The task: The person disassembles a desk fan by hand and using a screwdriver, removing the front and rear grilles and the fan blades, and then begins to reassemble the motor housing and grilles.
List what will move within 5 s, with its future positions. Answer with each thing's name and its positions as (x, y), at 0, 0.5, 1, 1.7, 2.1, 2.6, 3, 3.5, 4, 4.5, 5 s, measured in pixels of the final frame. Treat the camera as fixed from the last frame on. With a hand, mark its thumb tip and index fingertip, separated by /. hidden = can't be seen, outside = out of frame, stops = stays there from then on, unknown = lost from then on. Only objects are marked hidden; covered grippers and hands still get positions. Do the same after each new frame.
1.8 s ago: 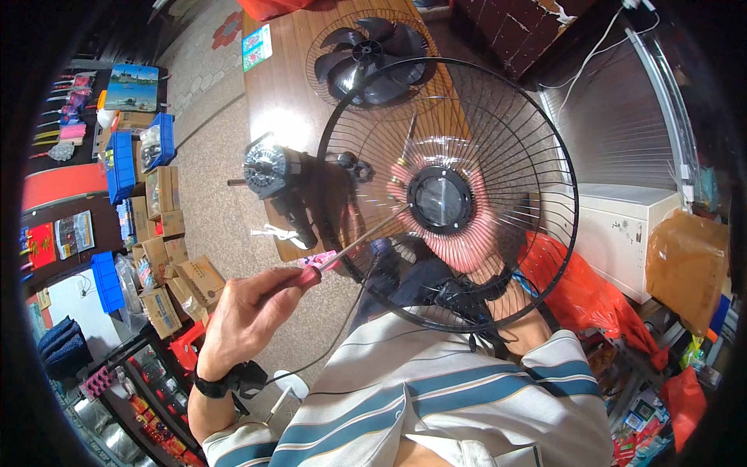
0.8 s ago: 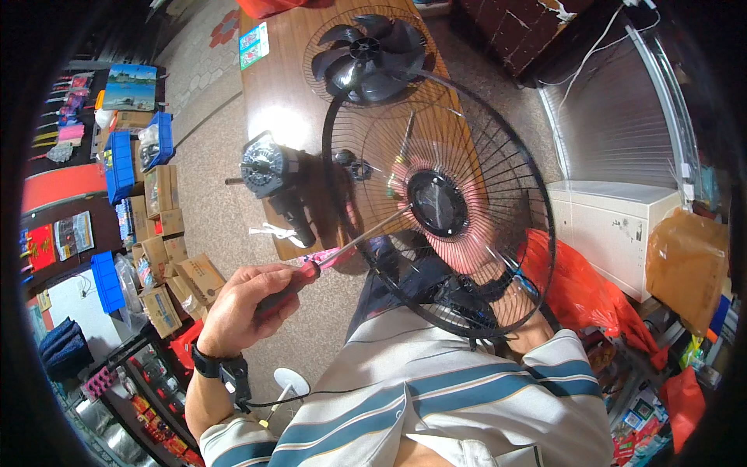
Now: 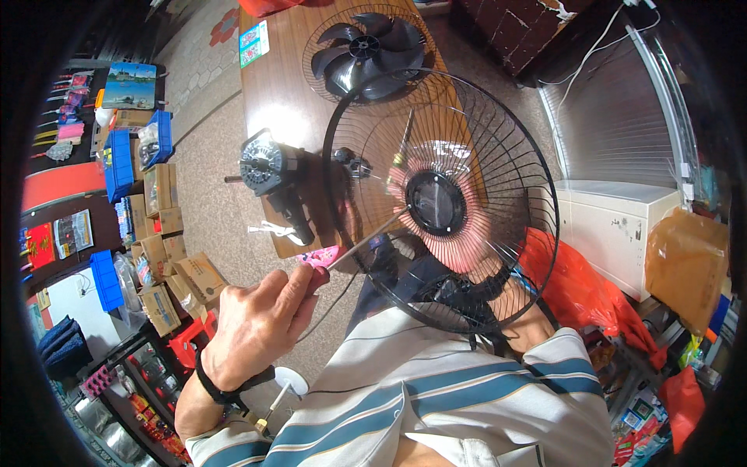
red-handled screwdriver: (334, 264) (335, 283) (365, 277) (365, 274) (364, 276) (370, 281) (372, 277) (381, 269) (372, 272) (346, 250) (358, 237)
left hand: (300, 301)/(305, 269) (293, 312)/(302, 287) (331, 304)/(330, 282) (322, 294)/(330, 286) (306, 282)/(333, 303) (331, 300)/(339, 290) (332, 311)/(342, 276) (338, 311)/(345, 277) (331, 308)/(344, 275) (299, 298)/(307, 264) (323, 273)/(324, 243)
right hand: (457, 175)/(408, 165) (468, 163)/(408, 159) unknown

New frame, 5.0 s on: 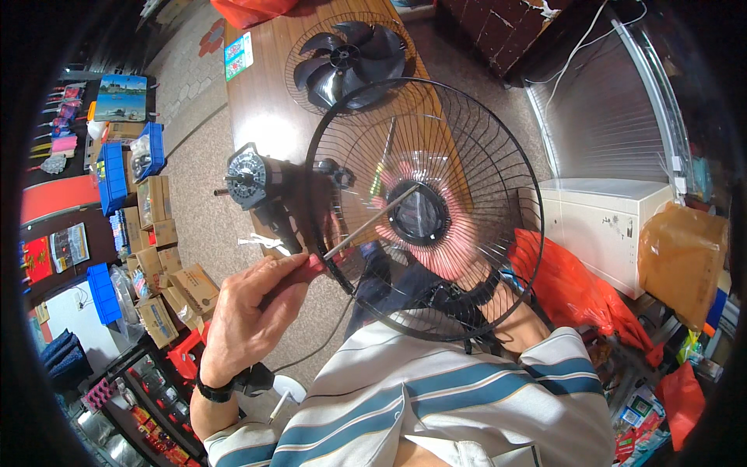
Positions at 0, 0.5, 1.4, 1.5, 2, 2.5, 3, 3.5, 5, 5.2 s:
front fan grille with black rim and logo cap: (419, 212) (420, 211) (420, 217) (420, 217) (418, 217) (438, 207) (467, 184) (457, 187) (181, 164) (145, 192)
red-handled screwdriver: (330, 253) (330, 252) (316, 249) (317, 249) (322, 251) (232, 173) (330, 174) (331, 167) (333, 173) (333, 173)
left hand: (298, 290)/(299, 260) (296, 293)/(296, 263) (265, 258)/(282, 265) (272, 260)/(287, 269) (279, 276)/(288, 266) (203, 217)/(222, 199) (322, 191)/(336, 195) (344, 193)/(335, 189) (246, 320)/(223, 301) (239, 301)/(214, 276)
right hand: (437, 181)/(394, 171) (442, 177)/(397, 166) (425, 196)/(402, 180) (423, 197)/(400, 180) (422, 194)/(395, 180) (458, 174)/(416, 164) (488, 160)/(450, 137) (488, 157)/(440, 139) (318, 149)/(261, 131) (197, 232)/(213, 106)

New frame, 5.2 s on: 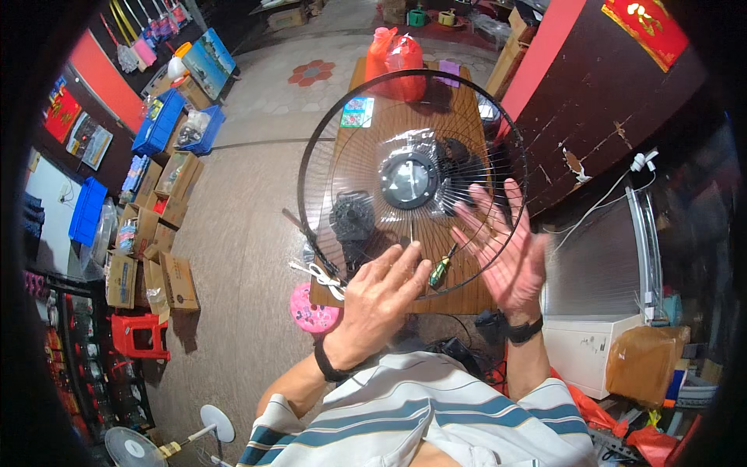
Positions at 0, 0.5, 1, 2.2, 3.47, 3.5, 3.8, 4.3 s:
front fan grille with black rim and logo cap: (410, 182) (347, 178) (300, 173) (450, 233) (425, 259) (426, 259) (451, 259) (500, 276)
left hand: (405, 293)/(421, 264) (285, 254)/(257, 209) (241, 239)/(249, 214) (366, 297)/(385, 283) (400, 287)/(397, 234) (403, 290)/(399, 237) (433, 299)/(445, 266) (480, 276)/(480, 273)
right hand: (537, 231)/(495, 184) (439, 230)/(436, 193) (407, 203)/(414, 181) (444, 239)/(430, 211) (438, 275)/(423, 252) (439, 275)/(425, 252) (454, 276)/(442, 253) (491, 292)/(485, 268)

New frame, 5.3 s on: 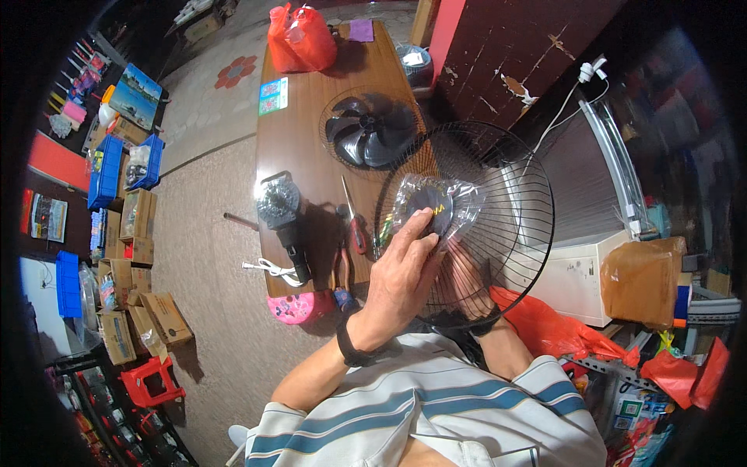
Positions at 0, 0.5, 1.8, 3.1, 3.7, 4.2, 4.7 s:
front fan grille with black rim and logo cap: (441, 215) (456, 200) (258, 92) (275, 120) stops
black fan blade: (369, 126) (369, 126) (369, 126) (369, 122) (373, 108) (448, 158) (463, 187)
rear wire fan grille with open hub: (370, 131) (370, 131) (370, 131) (370, 131) (370, 131) (370, 131) (381, 105)
left hand: (432, 255)/(430, 237) (431, 292)/(433, 248) (245, 123)/(238, 124) (250, 165)/(251, 160) (231, 180)/(233, 175) (343, 163)/(345, 169) (352, 142)/(357, 146)
right hand: (438, 234)/(423, 208) (469, 211)/(442, 187) (377, 185)/(372, 189) (358, 129)/(374, 108) (361, 109)/(378, 92) (446, 139)/(459, 143) (458, 180)/(470, 183)

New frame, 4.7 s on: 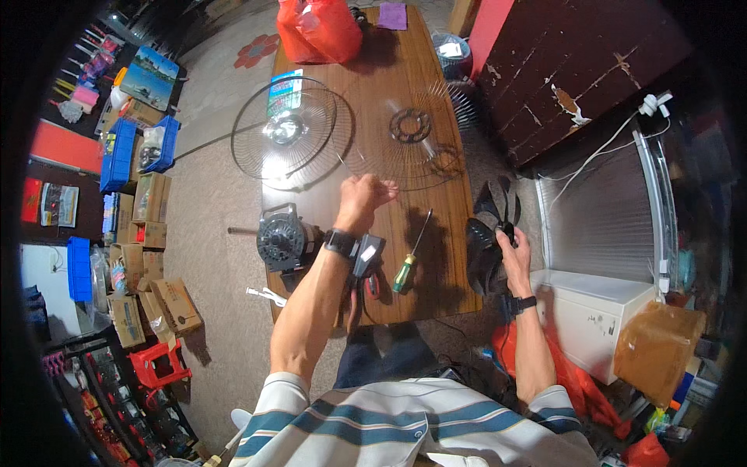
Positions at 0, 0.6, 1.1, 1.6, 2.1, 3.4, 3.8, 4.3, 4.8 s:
black fan blade: (497, 235) (393, 178) stops
rear wire fan grille with open hub: (410, 125) (337, 248) (272, 242) (265, 243) (269, 239) stops
left hand: (369, 178)/(376, 181) (291, 339)/(301, 328) (237, 334)/(244, 321) (230, 317)/(239, 308) (233, 308)/(242, 301) (233, 302)/(244, 296) (229, 298)/(240, 291) stops
right hand: (493, 231)/(505, 228) (383, 189)/(392, 159) (379, 199)/(359, 199) (332, 219)/(329, 210) (328, 217)/(327, 210) (337, 220)/(334, 215) (335, 219)/(332, 212) unknown

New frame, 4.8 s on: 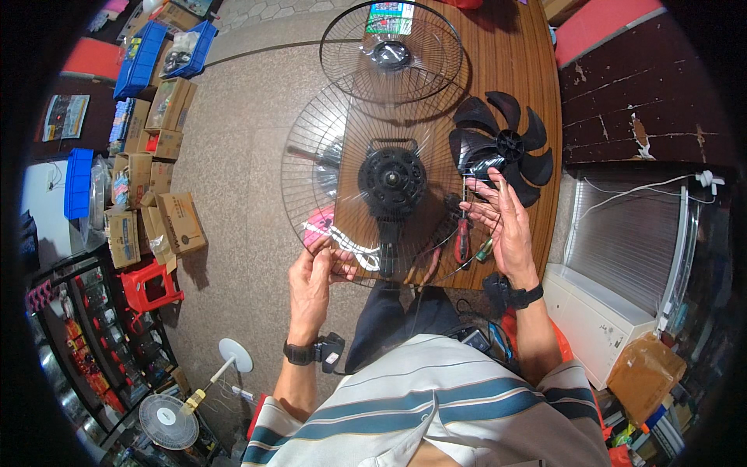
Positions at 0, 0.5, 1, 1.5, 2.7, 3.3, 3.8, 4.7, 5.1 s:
rear wire fan grille with open hub: (393, 179) (394, 176) (398, 196) (394, 186) (389, 178) (388, 183) (398, 189) stops
left hand: (319, 249)/(328, 237) (311, 247)/(317, 233) (274, 221)/(280, 204) (284, 186)/(287, 167) (296, 174)/(300, 160) (346, 213)/(345, 189) (390, 198)/(374, 189) (369, 202)/(364, 181) (378, 212)/(367, 194)
right hand: (502, 189)/(483, 173) (513, 199)/(492, 179) (491, 271)/(489, 236) (479, 242)/(475, 218) (457, 227)/(456, 210) (460, 235)/(459, 218) (453, 241)/(453, 221) (477, 274)/(460, 254) (490, 269)/(474, 258)

